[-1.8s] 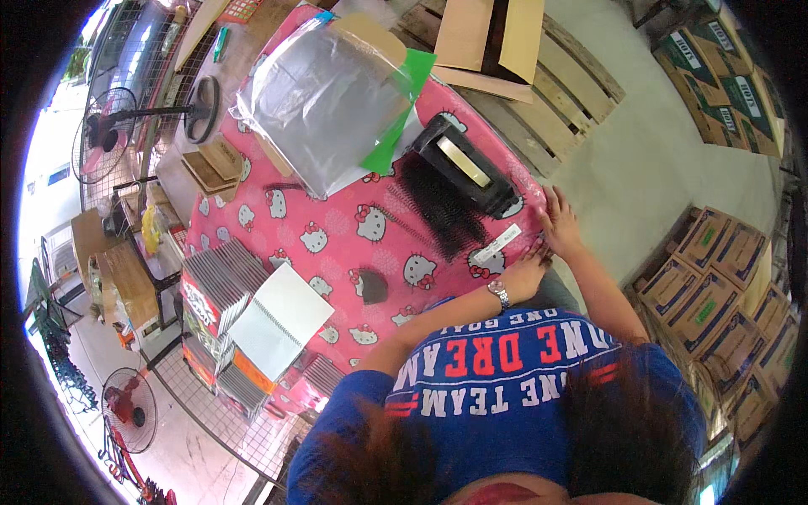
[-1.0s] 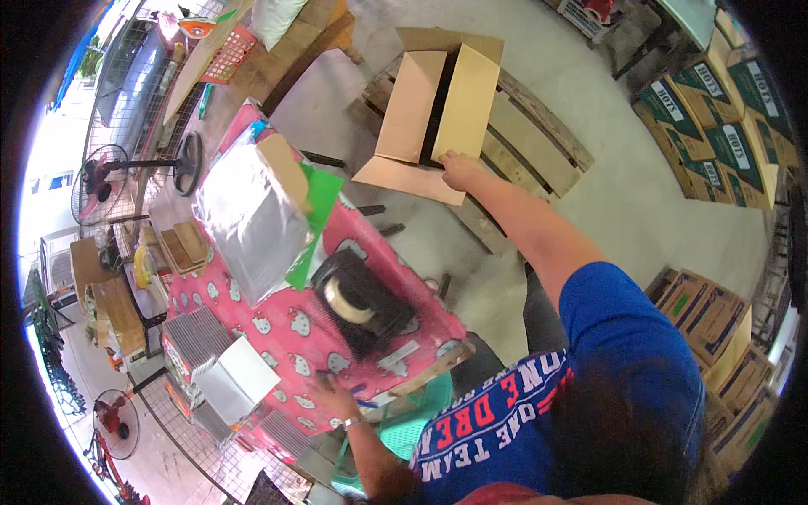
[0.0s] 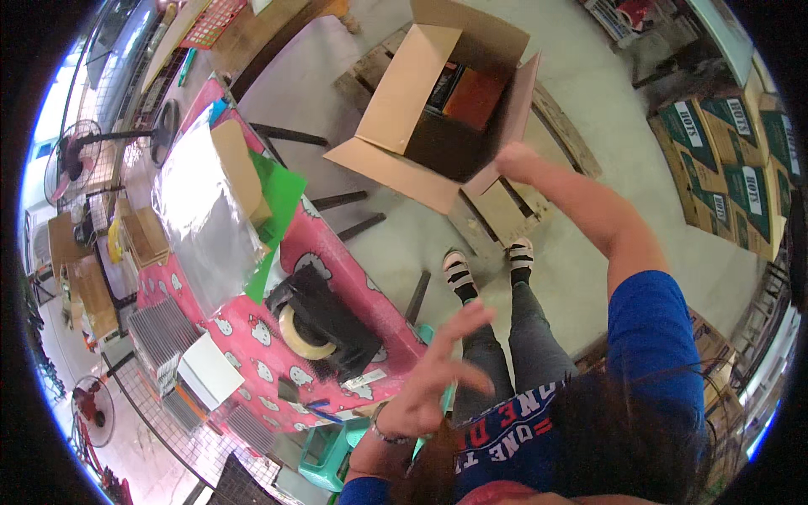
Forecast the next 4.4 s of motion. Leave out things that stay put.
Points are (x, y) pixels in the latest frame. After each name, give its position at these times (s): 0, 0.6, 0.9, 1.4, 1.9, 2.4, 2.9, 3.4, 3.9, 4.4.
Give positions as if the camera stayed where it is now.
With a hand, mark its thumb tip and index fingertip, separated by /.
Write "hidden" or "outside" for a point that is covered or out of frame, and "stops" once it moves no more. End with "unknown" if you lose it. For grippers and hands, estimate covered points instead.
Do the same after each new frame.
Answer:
brown cardboard box: (439, 107) (502, 218) (505, 240) (505, 214) (487, 233) stops
stack of orange gymnastics notebooks: (475, 97) (475, 97) (475, 97) (475, 97) (515, 212) (513, 219) (507, 232) (542, 257) (533, 361) (331, 439)
left hand: (440, 395)/(486, 373) (484, 246)/(478, 247) (471, 274)/(449, 256) (444, 221)/(421, 211) (478, 243)/(468, 243) (478, 244)/(474, 243) (479, 243)/(480, 240) (505, 274)/(503, 250) (475, 368)/(471, 323) (300, 429)/(300, 392)
right hand: (505, 171)/(508, 173) (508, 304)/(510, 304) (508, 324)/(512, 315) (522, 183)/(519, 193) (520, 174)/(516, 183) (521, 179)/(520, 188) (509, 186)/(516, 193) (572, 191)/(554, 207) (588, 254)/(541, 277) (343, 380)/(332, 363)

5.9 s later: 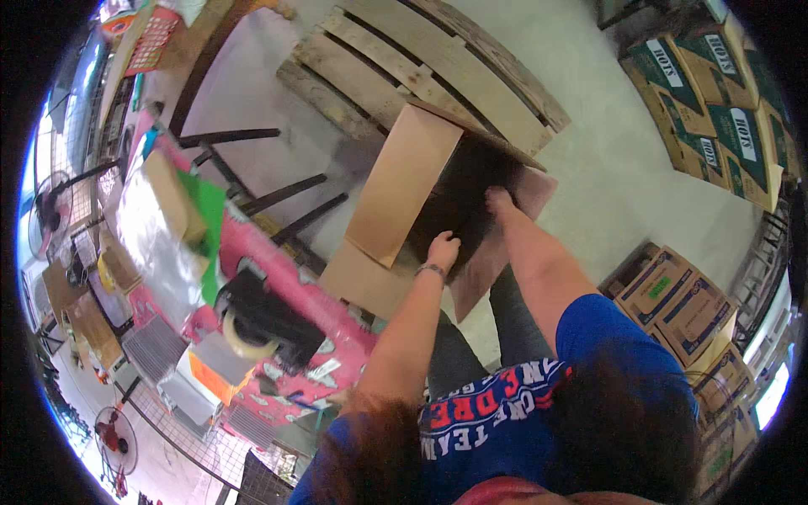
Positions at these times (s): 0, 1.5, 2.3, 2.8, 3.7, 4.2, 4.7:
stack of black Savage notebooks: hidden (428, 164) (488, 204) (325, 388) (285, 414) (272, 404) (268, 415)
dark green rubber pad: (263, 385) (263, 385) (263, 385) (263, 385) (273, 363) (273, 379) (273, 379)
left hand: (460, 238)/(454, 232) (425, 142)/(426, 141) (460, 219)/(417, 188) (294, 401)/(298, 356) (276, 419)/(276, 392) (262, 402)/(266, 383) (355, 411)/(348, 400)
right hand: (483, 190)/(481, 191) (462, 164)/(442, 162) (515, 191)/(494, 192) (359, 421)/(344, 360) (307, 376)/(292, 367) (330, 371)/(328, 360) (328, 370)/(325, 363)

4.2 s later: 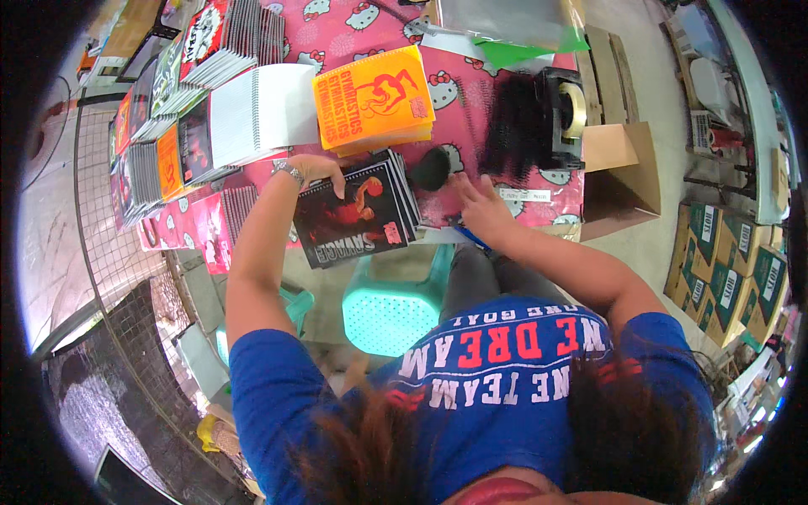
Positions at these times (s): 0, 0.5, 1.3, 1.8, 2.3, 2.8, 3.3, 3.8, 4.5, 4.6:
stack of black Savage notebooks: (356, 208) (352, 213) (352, 213) (352, 213) (355, 211) (351, 231) (377, 240) stops
black Savage notebook: hidden hidden hidden hidden (368, 192) (363, 203) (345, 214) (348, 226) (305, 239) (304, 241)
black spiral binding coil: hidden hidden (480, 140) (479, 114) hidden hidden hidden hidden (408, 243) (405, 247)
mint green plastic stool: (391, 313) (387, 316) (388, 319) hidden hidden hidden hidden hidden (416, 257) (416, 257)
left hand: (344, 195)/(355, 184) (406, 289)/(400, 274) (385, 272)/(382, 274) (313, 254)/(325, 260) (305, 203)/(330, 188) (323, 205)/(331, 190) (299, 211)/(283, 186) (328, 251)/(296, 238) (352, 243)/(349, 235) (353, 247)/(348, 239)
right hand: (468, 216)/(468, 206) (469, 214)/(469, 206) (470, 195)/(472, 189) (482, 105)/(485, 95) (436, 178)/(439, 199) (429, 198)/(426, 202) (391, 216)/(399, 200) (375, 216)/(384, 193) (403, 242)/(394, 224) (401, 244)/(389, 229)

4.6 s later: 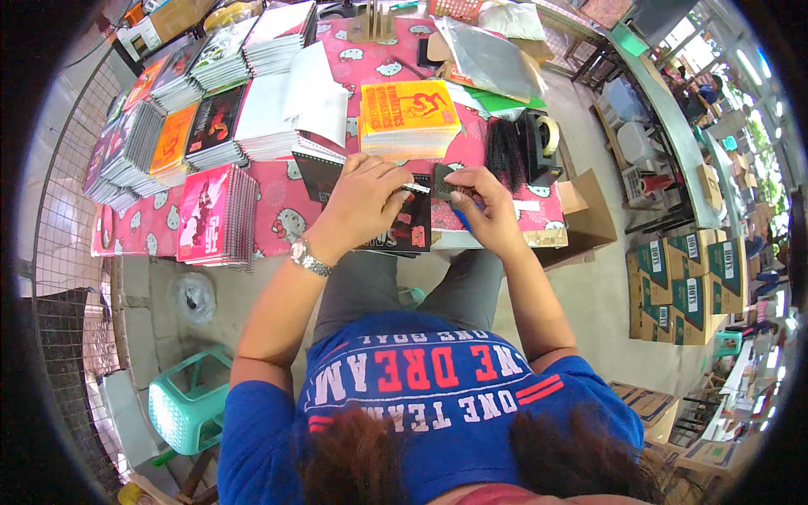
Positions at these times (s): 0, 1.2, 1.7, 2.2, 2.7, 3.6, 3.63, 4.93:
black Savage notebook: (353, 183) (358, 172) (363, 179) (398, 191) (396, 191) (384, 191) (383, 193) (388, 171)
dark green rubber pad: (443, 181) (443, 181) (445, 181) (453, 193) (479, 199) (428, 168) (449, 167) (467, 172)
black spiral binding coil: (460, 196) (455, 191) (466, 213) (494, 244) (502, 249) (456, 218) (452, 219) (384, 144)
left hand: (407, 195)/(407, 182) (408, 203)/(429, 188) (396, 210)/(390, 190) (419, 226)/(404, 197) (419, 229)/(407, 201) (396, 210)/(383, 179) (397, 209)/(384, 178) (348, 165)/(342, 158)
right hand: (454, 195)/(448, 173) (447, 208)/(445, 178) (448, 200)/(444, 180) (489, 205)/(445, 201) (468, 211)/(437, 200) (469, 168)/(420, 173) (489, 159)/(427, 170) (453, 175)/(474, 160)

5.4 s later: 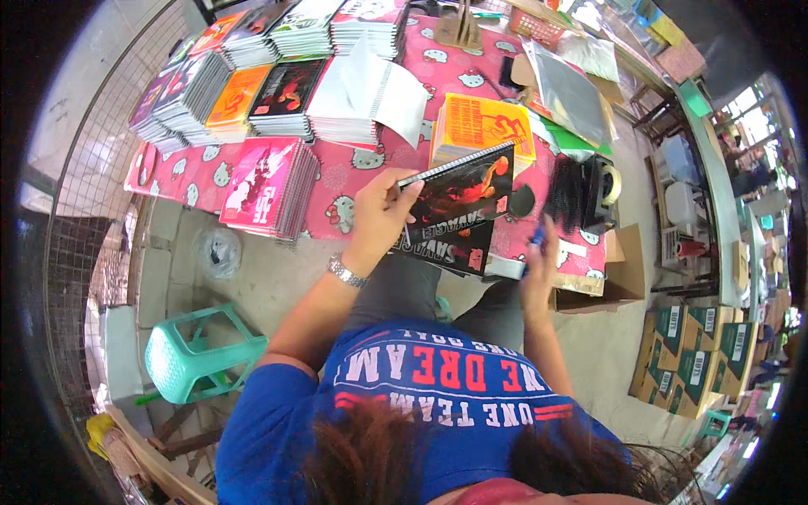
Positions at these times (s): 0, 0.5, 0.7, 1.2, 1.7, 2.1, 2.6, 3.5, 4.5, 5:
black Savage notebook: (461, 192) (467, 189) (450, 192) (255, 180) stops
black Savage notebook: hidden hidden hidden (437, 225) (437, 225) (437, 223) (426, 189) (425, 202) (417, 215) (444, 201)
blue-handled pliers: (535, 244) (433, 233) (448, 253) (516, 254) stops
black spiral binding coil: (456, 163) (461, 170) (446, 173) (284, 183) stops
black spiral binding coil: hidden hidden hidden hidden (583, 176) (567, 184) (533, 219) (523, 252) (506, 260) (538, 257)
left hand: (418, 189)/(413, 179) (410, 199)/(415, 189) (388, 198)/(390, 188) (220, 203)/(211, 200) (216, 190)/(208, 190) (460, 195)/(465, 186) (447, 206)/(465, 195) (476, 238)/(469, 222) (447, 241)/(445, 214) (481, 235)/(463, 212)
right hand: (522, 247)/(541, 222) (430, 253)/(435, 217) (447, 258)/(442, 227) (554, 203)/(558, 202) (582, 185)/(585, 185) (573, 178)/(569, 175) (529, 230)/(527, 206) (513, 255)/(509, 240) (497, 240)/(483, 231) (522, 214)/(514, 194)

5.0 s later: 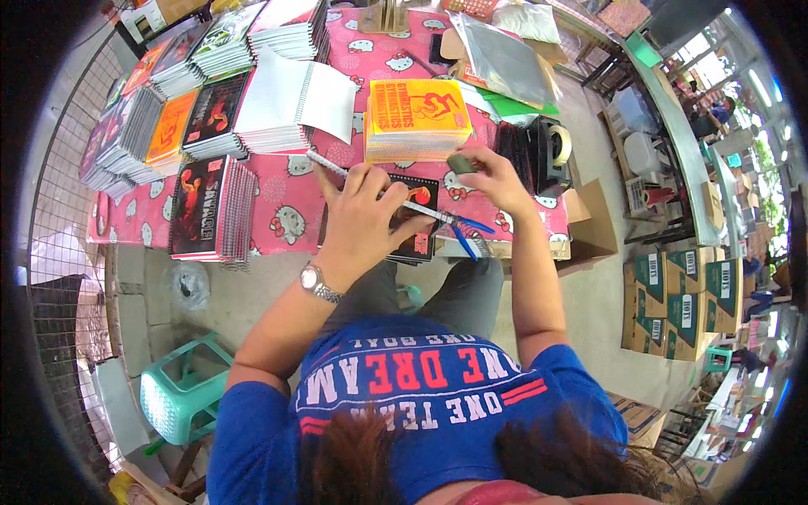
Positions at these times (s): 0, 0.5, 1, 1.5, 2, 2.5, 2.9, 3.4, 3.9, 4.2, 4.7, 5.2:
black Savage notebook: (383, 192) (391, 191) (393, 202) (392, 200) (393, 207) (400, 206) (408, 206) (399, 174) (387, 162) (396, 161) (212, 194) (208, 200)
dark green rubber pad: (462, 164) (482, 203) (428, 199) (439, 193) (405, 184) (406, 174) (405, 168) (465, 182) (460, 187) stops
blue-handled pliers: (466, 231) (466, 231) (466, 231) (466, 231) (466, 231) (466, 231) (466, 231) (466, 231) (452, 212) (358, 220) (474, 220) (469, 235)
black spiral binding coil: (486, 234) (492, 251) (486, 252) (484, 244) (457, 240) (435, 216) (425, 203) (391, 153) (375, 142) (385, 150) (283, 178) (229, 199)
left hand: (421, 220)/(397, 201) (427, 228)/(408, 198) (395, 219)/(374, 191) (391, 217)/(373, 188) (390, 218)/(372, 187) (363, 201)/(350, 177) (366, 192)/(354, 175) (346, 171)/(335, 155) (343, 177)/(337, 166) (338, 186)/(340, 173) (188, 137)/(190, 129) (199, 177)/(192, 158)
right hand: (464, 190)/(454, 171) (503, 210)/(447, 207) (451, 219)/(419, 202) (475, 202)/(421, 195) (414, 201)/(396, 183) (399, 187)/(377, 180) (400, 172)/(372, 162) (455, 188)/(468, 179) (439, 222)/(454, 187) (368, 238)/(365, 191) (465, 232)/(475, 211) (525, 161)/(533, 158)

